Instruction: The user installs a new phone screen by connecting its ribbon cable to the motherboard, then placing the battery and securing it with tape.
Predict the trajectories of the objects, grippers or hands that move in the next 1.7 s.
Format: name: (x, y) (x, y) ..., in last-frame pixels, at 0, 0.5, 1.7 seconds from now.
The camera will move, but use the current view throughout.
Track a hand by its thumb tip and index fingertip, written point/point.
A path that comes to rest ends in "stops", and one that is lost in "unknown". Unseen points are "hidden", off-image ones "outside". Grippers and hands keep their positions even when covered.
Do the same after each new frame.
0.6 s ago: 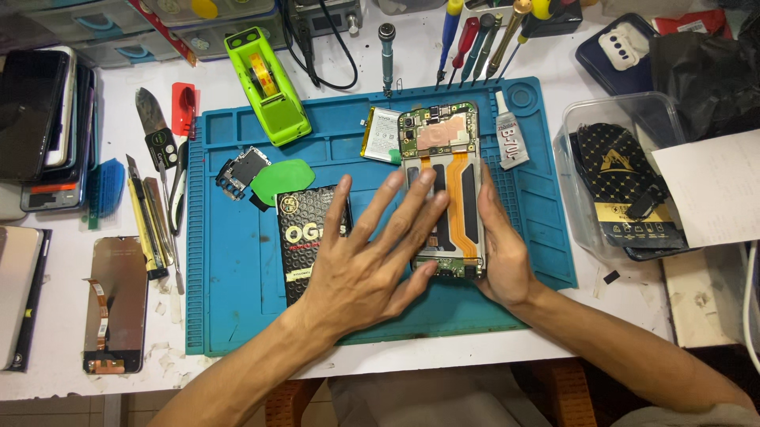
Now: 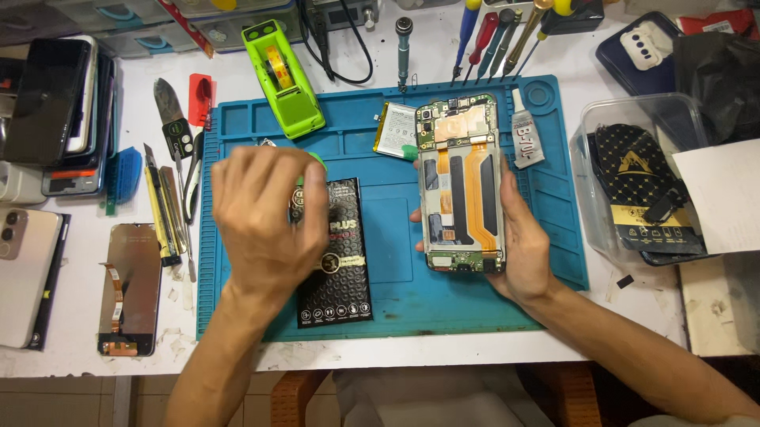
opened phone with exposed motherboard: (460, 184) (487, 163) (454, 200)
silver phone battery: (401, 133) (401, 133) (427, 167)
left hand: (320, 177)/(320, 187) (383, 174)/(363, 150) (392, 159)/(389, 134)
right hand: (507, 180)/(450, 152) (537, 158)/(474, 132) (489, 179)/(424, 170)

